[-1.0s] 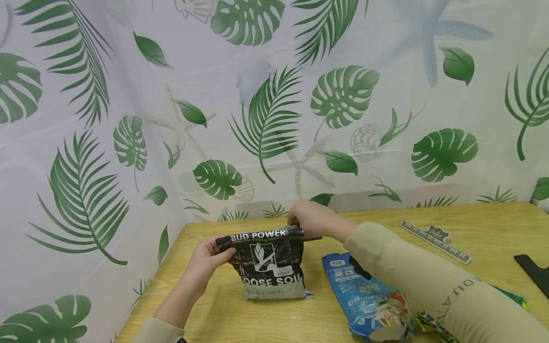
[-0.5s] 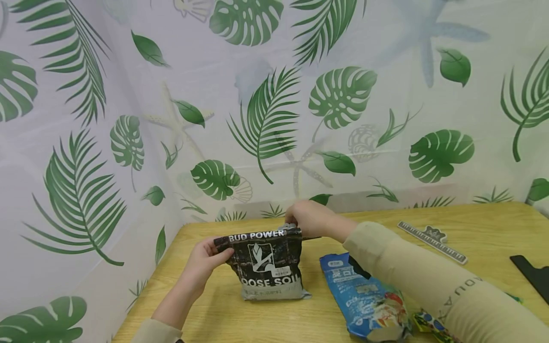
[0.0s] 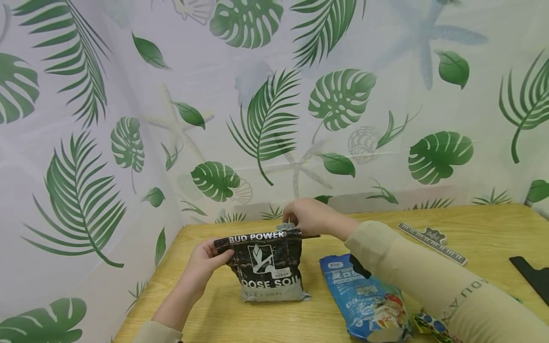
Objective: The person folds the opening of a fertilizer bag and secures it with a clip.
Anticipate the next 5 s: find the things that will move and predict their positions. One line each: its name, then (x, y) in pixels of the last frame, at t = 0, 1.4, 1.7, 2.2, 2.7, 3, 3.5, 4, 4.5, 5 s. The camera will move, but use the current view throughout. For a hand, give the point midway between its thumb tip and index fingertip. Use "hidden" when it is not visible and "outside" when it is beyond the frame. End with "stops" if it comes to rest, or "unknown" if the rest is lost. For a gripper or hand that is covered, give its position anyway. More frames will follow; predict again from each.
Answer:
silver crown-shaped metal clip: (290, 229) (286, 223) (282, 222) (277, 225) (274, 225) (272, 225) (270, 224) (266, 224) stops
right hand: (297, 222) (294, 219) (293, 219) (287, 221) (285, 222) (284, 220) (281, 221) stops

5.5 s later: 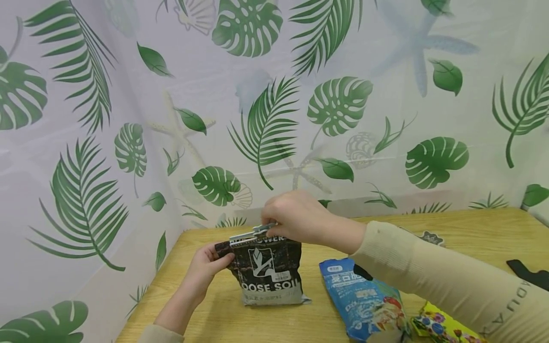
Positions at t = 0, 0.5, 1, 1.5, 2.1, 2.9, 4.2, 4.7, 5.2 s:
right hand: (277, 228) (275, 228) (273, 226) (270, 230) (269, 232) (267, 232) (271, 234) (278, 238) (283, 240)

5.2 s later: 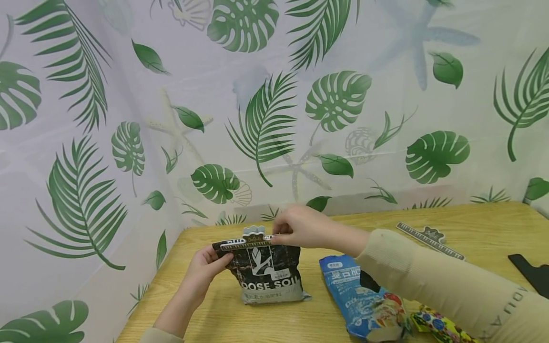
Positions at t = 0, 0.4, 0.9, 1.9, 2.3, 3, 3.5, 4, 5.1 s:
left hand: (247, 247) (247, 247) (247, 247) (246, 248) (247, 250) (255, 258) (257, 262) (256, 260) (257, 257)
right hand: (282, 237) (289, 238) (296, 239) (304, 254) (303, 256) (304, 259) (306, 261) (304, 261) (303, 257)

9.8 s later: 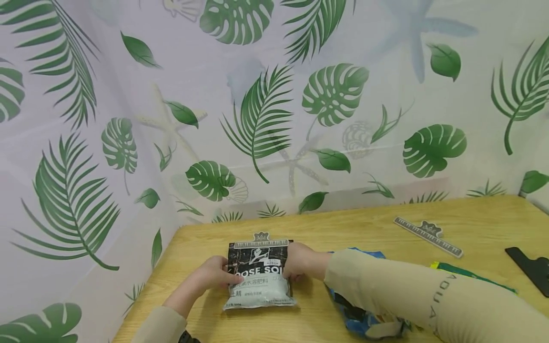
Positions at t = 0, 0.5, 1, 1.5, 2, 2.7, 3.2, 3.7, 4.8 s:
left hand: (246, 262) (245, 264) (245, 266) (243, 259) (257, 250) (280, 245) (299, 244) (310, 249) (321, 257)
right hand: (295, 262) (292, 269) (295, 265) (301, 263) (313, 254) (328, 249) (342, 250) (351, 250) (374, 250)

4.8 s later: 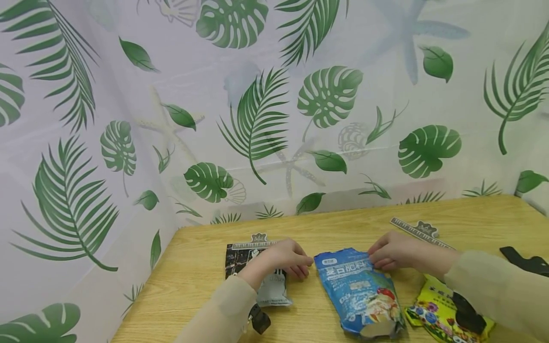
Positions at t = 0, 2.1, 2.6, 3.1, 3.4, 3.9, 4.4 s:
left hand: (318, 258) (326, 266) (328, 266) (329, 264) (329, 261) stops

